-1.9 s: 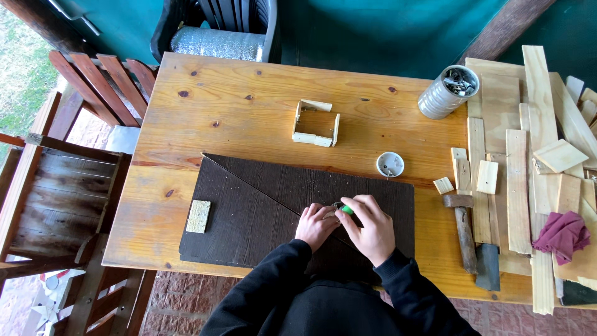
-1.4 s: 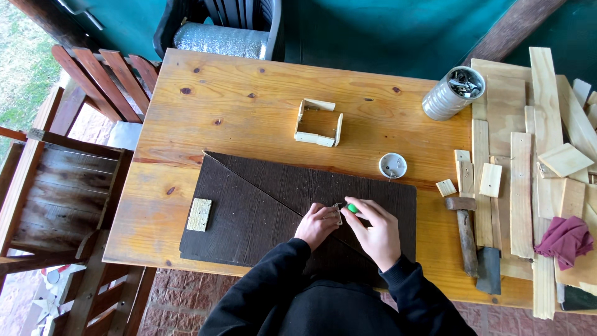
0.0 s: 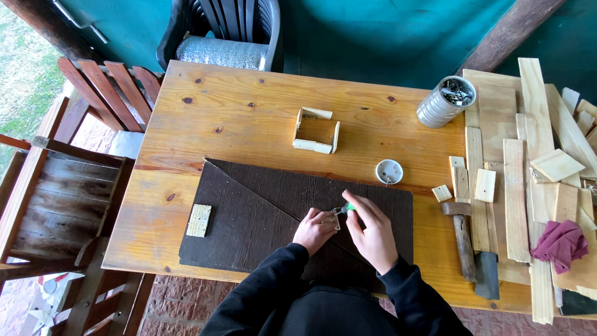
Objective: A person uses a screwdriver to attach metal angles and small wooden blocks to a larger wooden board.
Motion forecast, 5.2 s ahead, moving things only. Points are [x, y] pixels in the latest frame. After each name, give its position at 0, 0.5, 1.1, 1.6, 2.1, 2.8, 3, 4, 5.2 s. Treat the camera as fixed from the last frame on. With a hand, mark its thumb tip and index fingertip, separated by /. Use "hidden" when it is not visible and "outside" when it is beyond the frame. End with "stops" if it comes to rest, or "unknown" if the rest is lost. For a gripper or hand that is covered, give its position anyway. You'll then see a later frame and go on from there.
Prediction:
green-handled screwdriver: [347, 208] [345, 205] [348, 217] [368, 206] [403, 186] [356, 213] [363, 210] [349, 213] [337, 219]
small square wooden block: [331, 221] [332, 222] [330, 222] [334, 220] [334, 220] [332, 222] [328, 221] [205, 184] [205, 184]
left hand: [337, 230]/[338, 224] [338, 230]/[338, 224] [338, 229]/[336, 227] [339, 230]/[339, 225] [339, 231]/[338, 223] [336, 235]/[330, 218] [331, 231]/[325, 214] [248, 187]/[252, 180] [232, 163]/[234, 161]
right hand: [350, 210]/[341, 193] [345, 209]/[338, 193] [337, 216]/[341, 218] [360, 207]/[361, 204] [392, 183]/[393, 181] [342, 207]/[342, 205] [354, 207]/[354, 205] [337, 211]/[338, 209] [322, 217]/[321, 212]

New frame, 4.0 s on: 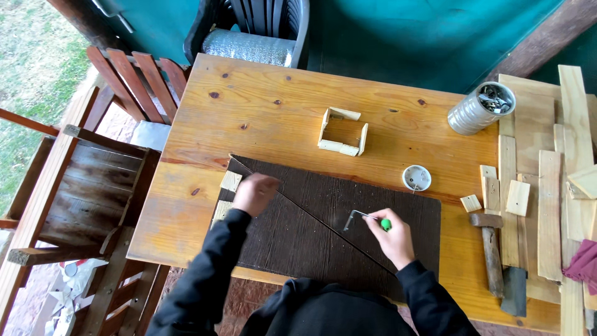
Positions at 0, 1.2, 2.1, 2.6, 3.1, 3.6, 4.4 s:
green-handled screwdriver: [380, 221] [367, 227] [413, 250] [426, 260] [398, 245] [385, 221] [412, 214]
metal angle bracket: [352, 217] hidden [258, 165] stops
rectangular wooden block: [363, 139] [363, 139] [363, 139] [377, 156] [364, 217] [361, 217] [361, 221]
small square wooden block: [349, 150] [349, 150] [349, 150] [347, 171] [344, 192] [342, 213] [344, 206]
metal angle bracket: hidden hidden hidden [372, 160] [359, 210] [355, 210] [355, 207]
left hand: [274, 187]/[279, 180] [256, 161]/[258, 159] [344, 154]/[353, 141] [359, 165]/[366, 164] [349, 211]/[349, 214] [350, 237]/[349, 200] [348, 241]/[363, 225]
right hand: [367, 218]/[368, 216] [351, 223]/[350, 218] [398, 242]/[395, 240] [412, 251]/[408, 249] [385, 242]/[384, 237] [375, 225]/[378, 208] [400, 212]/[407, 208]

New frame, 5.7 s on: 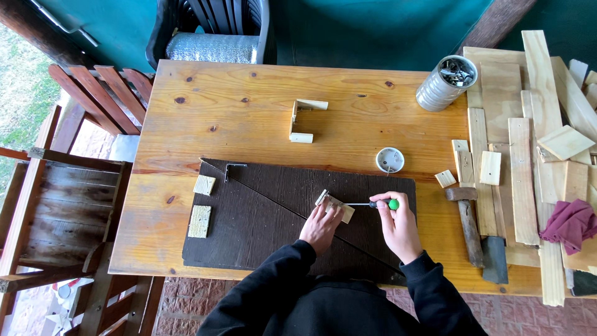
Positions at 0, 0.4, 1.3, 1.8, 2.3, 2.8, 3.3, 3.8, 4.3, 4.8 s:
green-handled screwdriver: [376, 204] [376, 205] [374, 206] [371, 207] [372, 203] [369, 205] [372, 206] [375, 206] [372, 206] [386, 220]
right hand: [381, 203]/[383, 196] [382, 203]/[382, 197] [374, 205]/[376, 201] [367, 211]/[375, 203] [373, 208]/[375, 195] [377, 203]/[375, 202] [379, 210]/[370, 194] [386, 209]/[382, 188] [380, 208]/[379, 191] [356, 202]/[356, 206]

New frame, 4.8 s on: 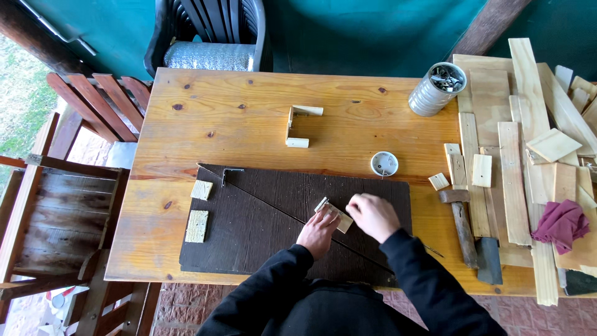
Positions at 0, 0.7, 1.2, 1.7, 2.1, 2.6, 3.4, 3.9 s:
green-handled screwdriver: [379, 220] hidden hidden [377, 184] [362, 195] [351, 200] [347, 199] [351, 194]
rectangular wooden block: [339, 218] [336, 219] [329, 214] stops
small square wooden block: [321, 204] [322, 202] [329, 193] stops
left hand: [326, 233]/[341, 218] [338, 234]/[341, 218] [328, 232]/[337, 218] [323, 229]/[327, 219] [327, 212]/[326, 201] stops
right hand: [350, 203]/[350, 207] [376, 187]/[375, 187] [402, 175]/[403, 171] [374, 189]/[368, 175] [371, 192]/[367, 191] [356, 198]/[354, 195] [346, 198]/[340, 190] [353, 192]/[351, 174]

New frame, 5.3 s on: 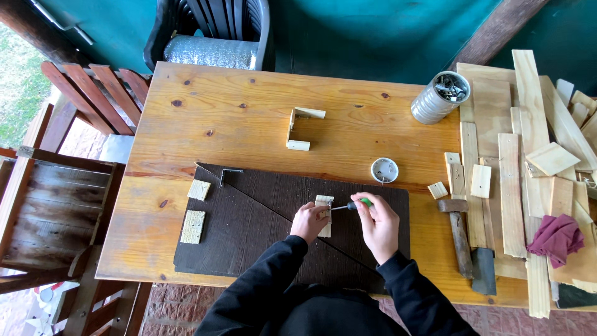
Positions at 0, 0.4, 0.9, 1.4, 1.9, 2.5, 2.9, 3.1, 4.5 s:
green-handled screwdriver: [353, 205] [351, 209] [356, 207] [351, 205] [350, 205] [351, 205] [349, 213] [340, 212] [345, 220]
right hand: [359, 204]/[358, 195] [361, 205]/[350, 190] [367, 207]/[360, 192] [359, 203]/[353, 184] [359, 202]/[349, 186] [354, 204]/[350, 189] [338, 211]/[341, 211] [328, 210]/[334, 210] [332, 215]/[332, 212]

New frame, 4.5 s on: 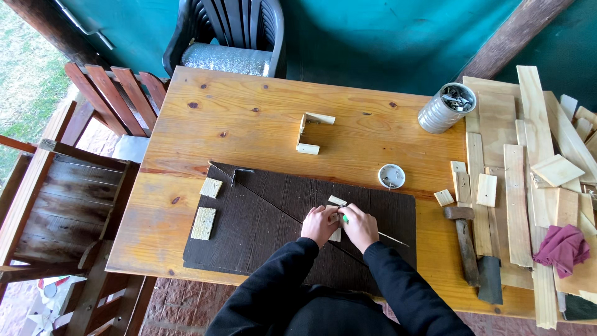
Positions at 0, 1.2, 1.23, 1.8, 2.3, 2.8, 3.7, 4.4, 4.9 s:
green-handled screwdriver: [353, 220] [408, 186] [407, 185] [400, 174] [409, 174] [353, 205] [369, 214] [337, 208] [339, 205]
rectangular wooden block: [334, 224] [334, 222] [334, 222] [335, 221] [335, 223] [335, 222] [281, 204] [197, 216] [191, 223]
small square wooden block: [338, 201] [336, 202] [336, 202] [336, 203] [337, 203] [340, 199] [354, 205] [321, 202] [325, 199]
metal angle bracket: hidden [340, 210] [340, 210] [340, 210] [340, 210] [343, 206] [348, 220] [318, 217] [321, 215]
left hand: [341, 222]/[340, 211] [337, 224]/[339, 212] [337, 223]/[339, 212] [338, 222]/[340, 211] [338, 224]/[339, 212] [335, 222]/[341, 210] [285, 222]/[272, 195] [202, 230]/[193, 218] [245, 219]/[234, 206]
right hand: [340, 215]/[340, 212] [399, 185]/[400, 185] [398, 185]/[400, 184] [394, 178]/[392, 180] [402, 175]/[401, 170] [344, 209]/[342, 198] [356, 212]/[360, 206] [324, 208]/[327, 203] [328, 205]/[331, 196]

